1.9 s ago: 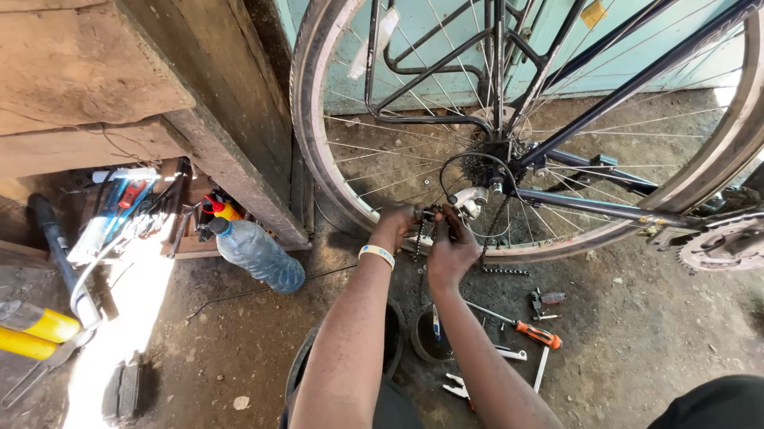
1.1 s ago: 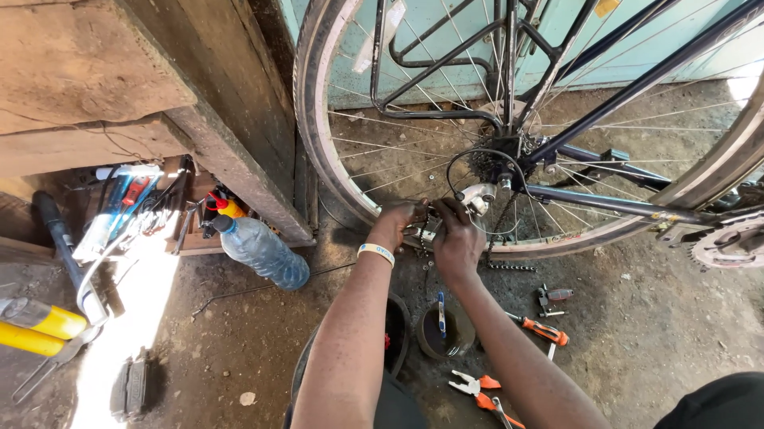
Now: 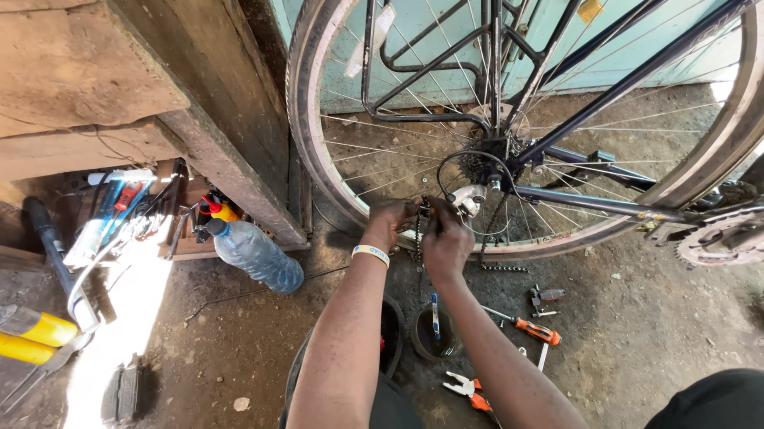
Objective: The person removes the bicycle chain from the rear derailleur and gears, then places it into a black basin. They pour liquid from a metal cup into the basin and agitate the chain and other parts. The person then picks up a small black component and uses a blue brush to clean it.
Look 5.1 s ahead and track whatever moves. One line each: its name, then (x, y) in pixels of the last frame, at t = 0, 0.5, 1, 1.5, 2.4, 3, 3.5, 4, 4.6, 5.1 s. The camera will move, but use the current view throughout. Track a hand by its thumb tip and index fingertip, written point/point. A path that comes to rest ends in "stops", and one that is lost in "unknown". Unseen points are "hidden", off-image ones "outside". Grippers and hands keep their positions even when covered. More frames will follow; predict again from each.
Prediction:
bicycle chain: (419, 232) (419, 235) (419, 261) (415, 256) (409, 254) (425, 234) (436, 225) (436, 226) (434, 219) (435, 219)
left hand: (419, 207)/(411, 204) (415, 204)/(406, 208) (406, 235)/(408, 227) (419, 219)/(421, 219) (411, 196)/(416, 194) (413, 211)/(418, 201) (427, 231)/(428, 214) (422, 230)/(427, 211) (433, 224)/(430, 221) (426, 236)/(420, 230)
right hand: (434, 215)/(430, 203) (427, 214)/(423, 197) (431, 217)/(432, 207) (429, 210)/(424, 206) (427, 222)/(419, 193) (422, 228)/(430, 224) (446, 218)/(460, 223) (446, 222)/(462, 224) (453, 217)/(457, 214) (454, 209)/(449, 209)

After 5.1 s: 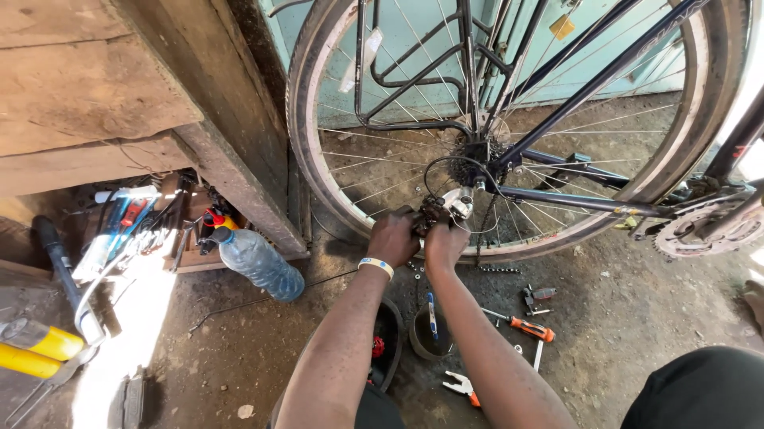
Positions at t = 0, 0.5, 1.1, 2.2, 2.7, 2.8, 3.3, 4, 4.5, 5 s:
left hand: (417, 237)/(412, 232) (421, 230)/(421, 220) (422, 231)/(416, 220) (420, 214)/(418, 204) (419, 209)/(420, 203) (420, 210)/(420, 203) (415, 210)/(421, 208) (407, 229)/(407, 224) (390, 222)/(394, 218) (414, 198)/(410, 207)
right hand: (443, 210)/(439, 211) (423, 224)/(431, 205) (426, 233)/(431, 209) (426, 239)/(427, 205) (435, 237)/(451, 230) (431, 229)/(435, 224) (429, 222)/(431, 218) (418, 213)/(420, 215) (423, 212)/(426, 215) (421, 213)/(428, 213)

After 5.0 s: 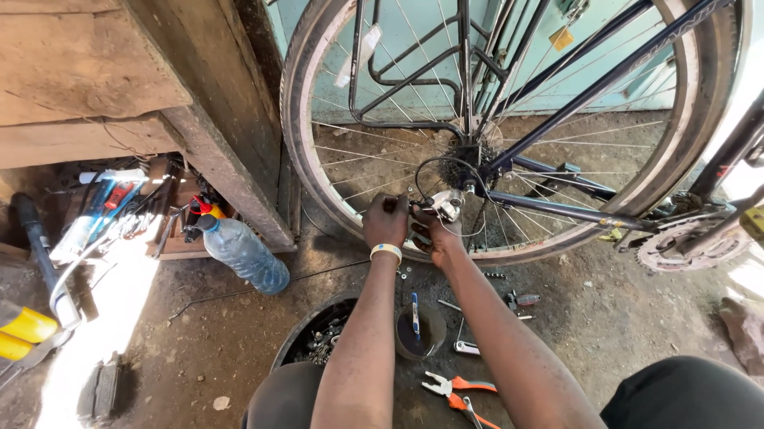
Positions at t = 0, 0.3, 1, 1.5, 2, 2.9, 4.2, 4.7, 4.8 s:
bicycle chain: (413, 212) (424, 215) (465, 204) (492, 208) (500, 211) (460, 193) (484, 202) (484, 215) (488, 204)
silver rear derailleur: (445, 204) (444, 202) (442, 201) (453, 195) (465, 192) (436, 196) stops
left hand: (406, 196)/(401, 205) (406, 204)/(402, 208) (402, 205)/(395, 199) (421, 167)/(400, 169) (440, 173)/(428, 153) (416, 178)/(408, 180) (380, 193)/(381, 185) (389, 200)/(391, 193) (393, 209)/(392, 205)
right hand: (413, 212)/(419, 212) (440, 213)/(449, 202) (463, 214)/(468, 202) (463, 208)/(460, 199) (466, 200)/(462, 198) (458, 202)/(450, 201) (482, 215)/(480, 213) (491, 217)/(503, 217) (476, 219)/(491, 217)

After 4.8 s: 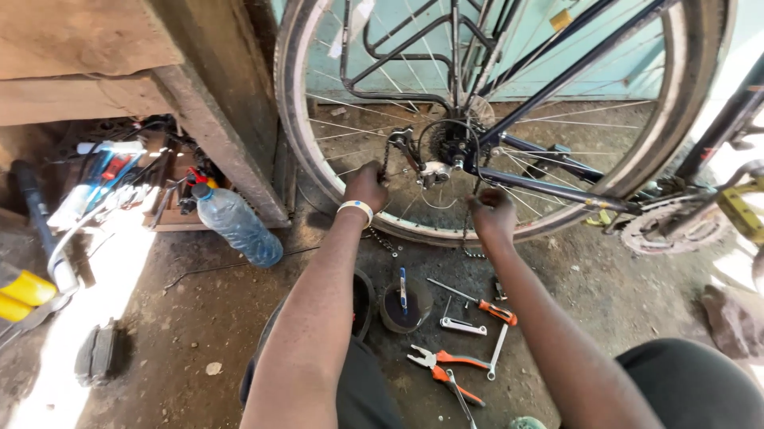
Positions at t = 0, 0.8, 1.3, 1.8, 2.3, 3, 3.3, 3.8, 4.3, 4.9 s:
bicycle chain: (477, 182) (479, 179) (480, 179) (479, 145) (498, 132) (529, 127) (535, 129) (515, 168) (520, 174) (533, 175)
left hand: (384, 185)/(383, 180) (437, 208)/(433, 210) (464, 211)/(466, 219) (432, 224)/(428, 230) (456, 227)/(455, 231) (471, 223)/(464, 232) (471, 228)/(457, 224) (461, 230)/(435, 221) (531, 239)/(525, 233) (635, 219)/(644, 211)
right hand: (465, 197)/(479, 195) (498, 166)/(502, 157) (486, 162)/(485, 161) (510, 151)/(511, 149) (550, 140)/(553, 134) (655, 116)/(676, 104) (712, 92)/(710, 98) (628, 152)/(643, 150) (656, 174)/(654, 171) (668, 156)/(669, 174)

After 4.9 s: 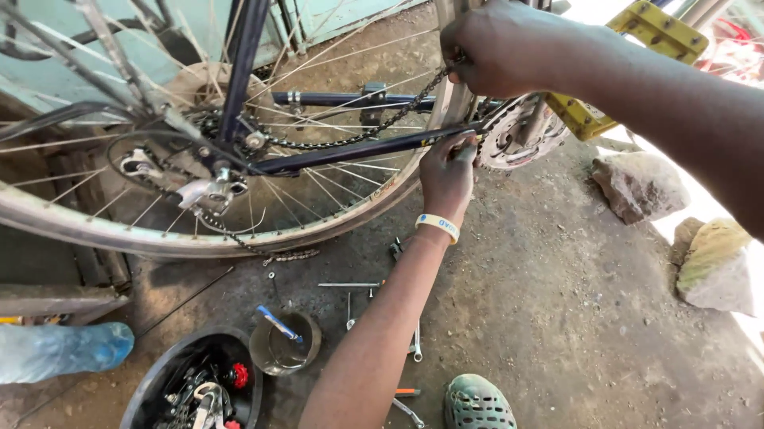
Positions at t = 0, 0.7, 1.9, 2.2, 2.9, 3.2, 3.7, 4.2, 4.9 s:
bicycle chain: (334, 143) (333, 143) (336, 147) (323, 152) (340, 132) (330, 128) (325, 126) (343, 123) (348, 122)
left hand: (473, 148)/(479, 135) (490, 137)/(488, 129) (483, 142)/(479, 143) (453, 166)/(458, 174) (450, 186)/(453, 195) (421, 211)/(422, 211) (256, 262)/(216, 269) (266, 243)/(247, 247) (282, 232)/(281, 241)
right hand: (465, 63)/(475, 85) (472, 68)/(495, 83) (500, 91)/(509, 107) (505, 103)/(499, 119) (458, 172)/(461, 173) (444, 189)/(445, 189) (453, 178)/(459, 179) (435, 184)/(443, 182) (434, 178)/(427, 182)

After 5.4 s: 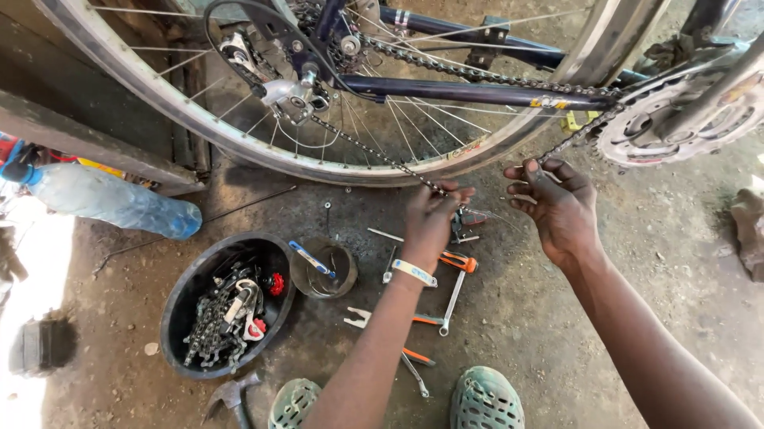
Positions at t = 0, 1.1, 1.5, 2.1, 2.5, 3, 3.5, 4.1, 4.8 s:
bicycle chain: (454, 70) (379, 195) stops
blue toothbrush: (312, 260) (312, 260) (312, 260) (312, 252) (358, 283) (374, 256) (435, 265) (433, 274) (418, 294)
metal cup: (323, 268) (323, 268) (323, 268) (324, 280) (325, 275) (326, 270) (329, 253) (340, 264) (336, 266)
left hand: (458, 197)/(458, 189) (423, 237)/(435, 221) (304, 263)/(286, 214) (326, 251)/(310, 253) (347, 281)/(348, 273) (298, 265)/(294, 264) (299, 255)/(298, 249) (317, 269)/(316, 264) (312, 277)/(311, 268)
right hand: (530, 164)/(527, 165) (490, 207)/(493, 201) (398, 282)/(395, 262) (371, 296)/(367, 256) (362, 286)/(346, 279) (403, 237)/(387, 243) (467, 272)/(465, 265) (454, 291)/(450, 278) (429, 314)/(437, 302)

